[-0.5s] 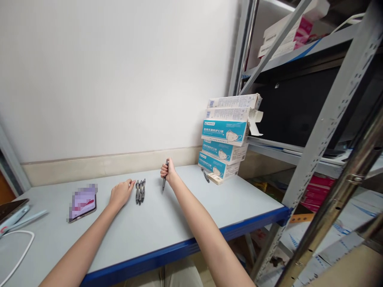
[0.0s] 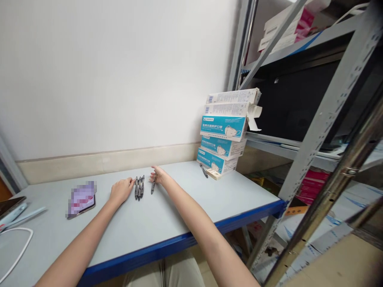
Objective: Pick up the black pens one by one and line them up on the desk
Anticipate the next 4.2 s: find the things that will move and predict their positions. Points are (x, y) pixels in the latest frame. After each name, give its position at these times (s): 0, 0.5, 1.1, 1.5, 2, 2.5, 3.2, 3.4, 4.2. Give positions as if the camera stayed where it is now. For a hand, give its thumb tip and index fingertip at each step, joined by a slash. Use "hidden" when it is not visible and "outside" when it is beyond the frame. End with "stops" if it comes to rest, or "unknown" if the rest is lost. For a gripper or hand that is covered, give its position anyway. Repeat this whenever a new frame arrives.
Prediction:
black retractable pen: (154, 183) (146, 187) stops
black retractable pen: (204, 171) (204, 171) (202, 168) (152, 171) (148, 181) (147, 185) (147, 183) (148, 184) (147, 186)
left hand: (135, 180)/(132, 184) (133, 180)/(131, 183) (134, 179)/(132, 182) (139, 178)/(139, 170) (144, 183)/(141, 187) stops

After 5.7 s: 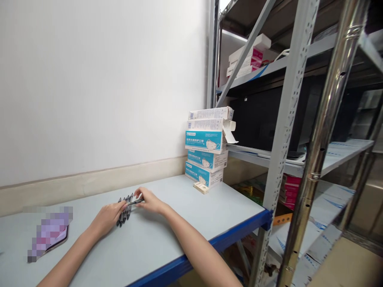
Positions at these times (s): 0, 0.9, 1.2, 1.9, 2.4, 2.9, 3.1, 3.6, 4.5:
left hand: (125, 204)/(124, 211) (126, 202)/(126, 209) (129, 201)/(129, 201) (127, 201)/(127, 203) (127, 197)/(129, 203) (129, 202)/(129, 210) (129, 203)/(129, 201) (126, 202)/(128, 200) (127, 205)/(125, 211)
right hand: (135, 207)/(133, 196) (133, 202)/(131, 200) (133, 196)/(131, 196) (137, 196)/(137, 193) (140, 195)/(140, 196) (140, 197)/(139, 199) (141, 196)/(139, 198) (141, 196)/(139, 202) (140, 200)/(133, 200)

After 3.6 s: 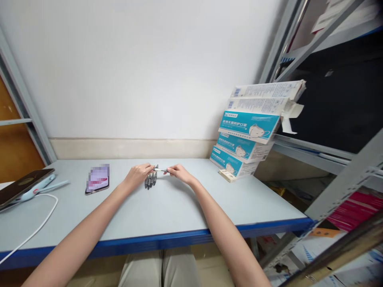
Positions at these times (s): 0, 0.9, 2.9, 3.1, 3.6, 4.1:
left hand: (154, 171)/(155, 170) (155, 174)/(153, 179) (145, 168)/(140, 175) stops
right hand: (167, 169)/(165, 174) (166, 173)/(160, 171) (167, 167)/(166, 163) (165, 174)/(162, 167) (169, 176)/(161, 170) (159, 178)/(158, 179)

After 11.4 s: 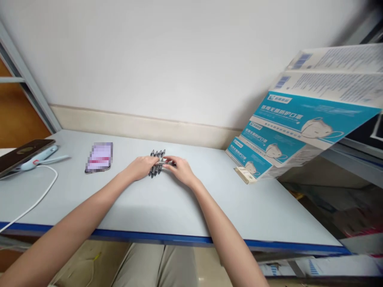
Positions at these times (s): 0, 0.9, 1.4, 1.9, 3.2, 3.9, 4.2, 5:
right hand: (166, 166)/(163, 162) (171, 164)/(168, 157) (173, 163)/(172, 162) (170, 165)/(169, 160) (171, 163)/(170, 166) (173, 161)/(170, 162) (173, 161)/(170, 168) (168, 165)/(163, 162)

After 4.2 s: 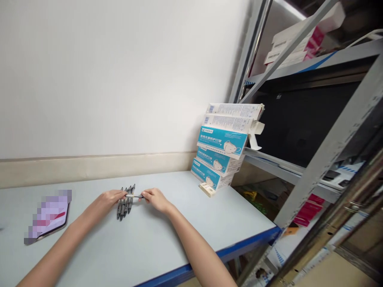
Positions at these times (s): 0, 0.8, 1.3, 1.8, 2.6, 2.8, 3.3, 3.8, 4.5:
black retractable pen: (130, 200) (130, 200) (130, 200) (130, 200) (130, 200) (131, 200) (140, 182) (136, 198) (135, 198)
black retractable pen: (133, 196) (132, 198) (161, 185) (185, 174) (197, 189) stops
left hand: (123, 200)/(130, 199) (129, 200)/(127, 204) (122, 193)/(121, 189) (124, 195)/(122, 194) (125, 197)/(120, 203) (125, 198)/(121, 203) (125, 195)/(125, 182) (126, 199)/(123, 201) (128, 200)/(123, 206)
right hand: (144, 194)/(142, 202) (138, 199)/(133, 197) unknown

